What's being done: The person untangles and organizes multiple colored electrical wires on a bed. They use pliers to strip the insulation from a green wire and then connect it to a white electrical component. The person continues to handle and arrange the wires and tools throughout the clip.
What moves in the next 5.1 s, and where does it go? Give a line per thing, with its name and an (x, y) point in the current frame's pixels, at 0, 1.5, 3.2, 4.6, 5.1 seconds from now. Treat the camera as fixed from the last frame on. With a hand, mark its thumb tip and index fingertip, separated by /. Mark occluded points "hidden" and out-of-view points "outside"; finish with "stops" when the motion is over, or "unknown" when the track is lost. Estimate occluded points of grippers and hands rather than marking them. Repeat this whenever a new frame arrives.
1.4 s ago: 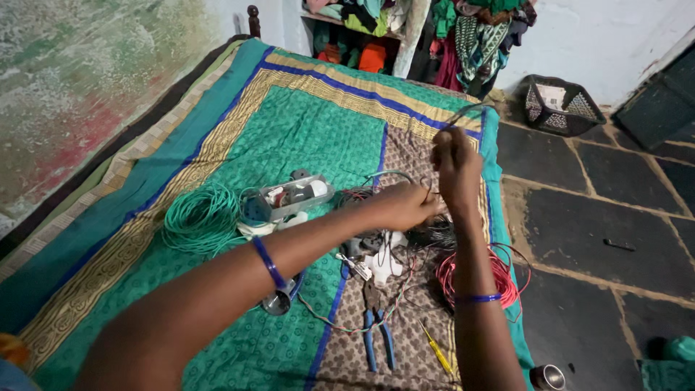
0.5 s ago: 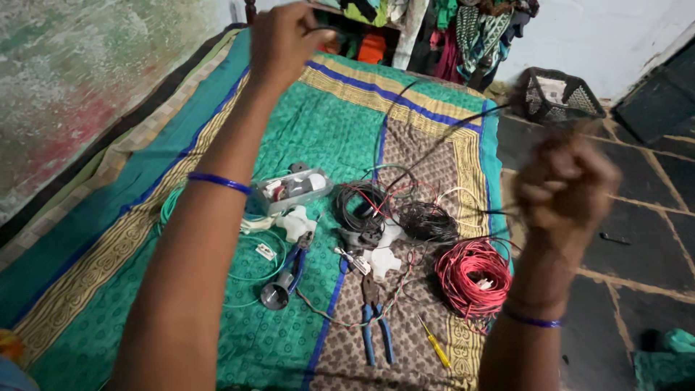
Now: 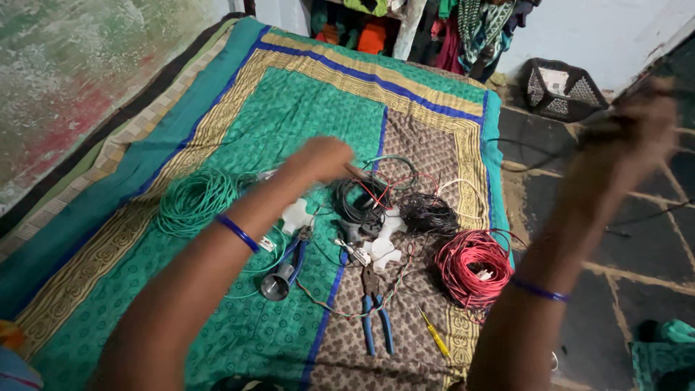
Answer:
long looped black wire: (586, 147) (479, 126) (546, 138) (647, 176) (460, 155)
left hand: (361, 180)/(340, 169) (440, 138)/(429, 108) (446, 139)/(438, 153) (339, 173)/(342, 176) (376, 181)/(385, 180)
right hand: (668, 97)/(650, 89) (504, 121)/(491, 140) (627, 119)/(610, 124) outside (464, 133)/(460, 146)

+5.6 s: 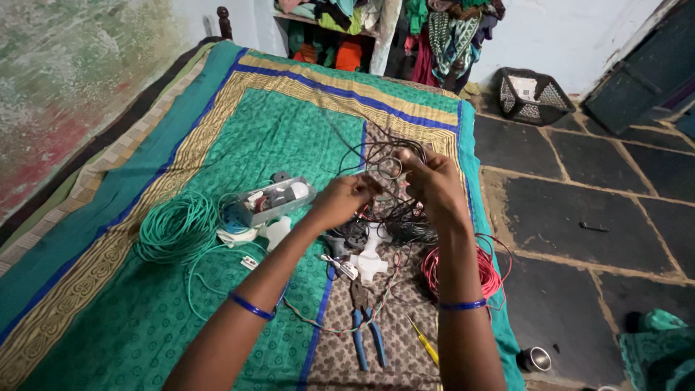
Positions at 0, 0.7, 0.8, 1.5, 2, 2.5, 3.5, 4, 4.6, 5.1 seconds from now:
long looped black wire: (400, 163) (397, 168) (418, 163) (377, 182) (371, 172) (390, 159) (394, 165) (390, 165) (408, 166) (494, 151)
left hand: (370, 194)/(377, 190) (405, 203)/(402, 211) (383, 197)/(391, 233) (342, 148)/(347, 148) (359, 159)/(358, 145) (332, 130)/(316, 127) (362, 153)/(361, 155) (334, 138)/(343, 137) (327, 142)/(328, 141) (325, 121)/(314, 124)
right hand: (405, 153)/(400, 163) (418, 144)/(411, 146) (453, 137)/(439, 145) (392, 172)/(388, 176) (382, 171)/(384, 172) (395, 160)/(394, 171) (397, 159)/(402, 160) (395, 164)/(395, 175) (455, 146)/(441, 161) (574, 136)/(547, 151)

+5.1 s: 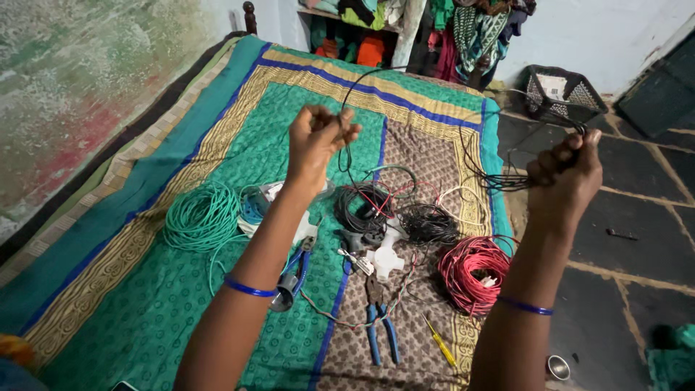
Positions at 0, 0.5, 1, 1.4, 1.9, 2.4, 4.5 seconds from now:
long looped black wire: (521, 147) (489, 147) (384, 140) (386, 149) (334, 114) (286, 82) (200, 65)
left hand: (349, 112)/(337, 115) (358, 141)/(367, 138) (388, 156)/(374, 162) (379, 157)/(377, 158) (280, 73)/(295, 91) outside/(213, 13) unknown
right hand: (608, 133)/(578, 149) (520, 128)/(494, 130) (372, 174)/(367, 175) (389, 159)/(396, 157) (478, 162)/(479, 170) (479, 144)/(472, 145) (384, 142)/(376, 133)

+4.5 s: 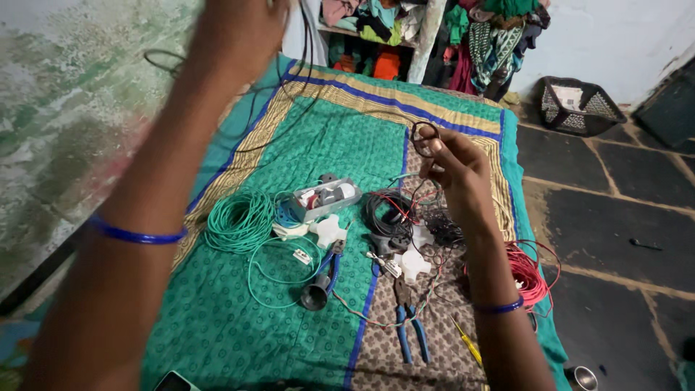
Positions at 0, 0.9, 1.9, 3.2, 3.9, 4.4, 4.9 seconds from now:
long looped black wire: (277, 76) (385, 182) (386, 171) (381, 174) (335, 171) (334, 186) (330, 155)
right hand: (437, 142)/(427, 134) (426, 151)/(424, 141) (462, 156)/(453, 161) (497, 155)/(497, 166) (490, 157)/(485, 163) (460, 153)/(444, 150) (448, 148)/(427, 168)

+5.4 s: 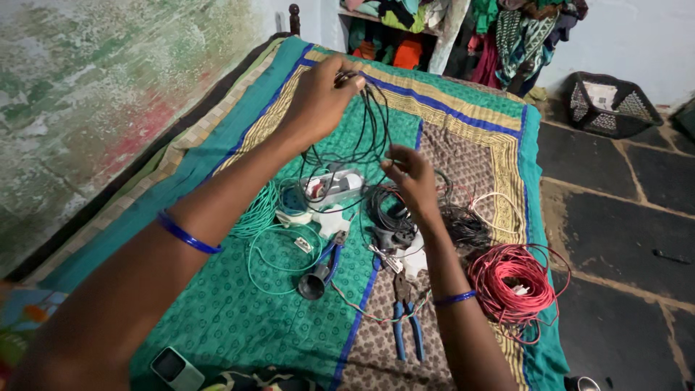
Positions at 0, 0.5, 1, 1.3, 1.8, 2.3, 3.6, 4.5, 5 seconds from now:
long looped black wire: (358, 130) (360, 123) (356, 135) (406, 154) (420, 168) (527, 141) (513, 126) (412, 175) (413, 167)
left hand: (360, 82)/(349, 78) (361, 68)/(348, 63) (358, 108)/(354, 99) (389, 152)/(391, 141) (387, 154)/(386, 137) (327, 102)/(328, 94) (362, 102)/(376, 99) (421, 137)/(406, 146) (419, 127)/(395, 144)
right hand: (383, 161)/(392, 145) (379, 163)/(400, 158) (411, 155)/(412, 132) (384, 164)/(390, 136) (389, 164)/(387, 156) (602, 154)/(590, 149) (524, 123)/(523, 126) (413, 172)/(402, 175) (434, 162)/(438, 140)

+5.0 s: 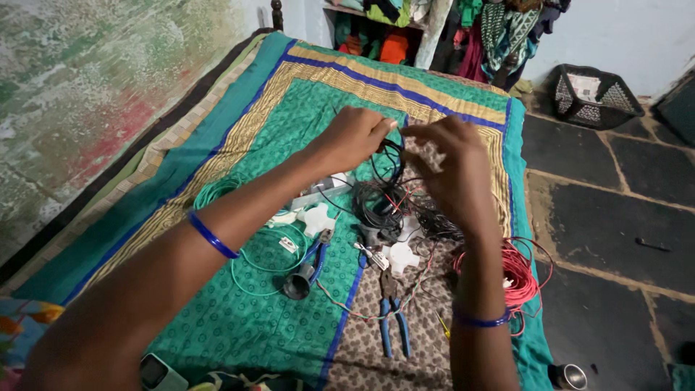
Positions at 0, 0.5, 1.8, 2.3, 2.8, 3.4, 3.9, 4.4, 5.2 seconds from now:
long looped black wire: (389, 163) (420, 130) (529, 148) (419, 145) (440, 151) (462, 146) (489, 103) (629, 8) (504, 101)
tangled bundle of thin black wire: (439, 220) (439, 220) (439, 220) (439, 220) (439, 221) (435, 245) stops
left hand: (395, 122)/(372, 140) (378, 100)/(369, 114) (347, 62)/(357, 71) (392, 70)/(406, 75) (363, 55)/(357, 66) (354, 109)/(358, 99) (398, 148)/(395, 147) (336, 75)/(330, 92) (366, 93)/(360, 48)
right hand: (408, 157)/(412, 135) (477, 130)/(468, 139) (616, 141)/(586, 149) (406, 143)/(408, 136) (444, 145)/(446, 154) (490, 128)/(483, 137) (530, 62)/(523, 75) outside (544, 11)/(541, 50)

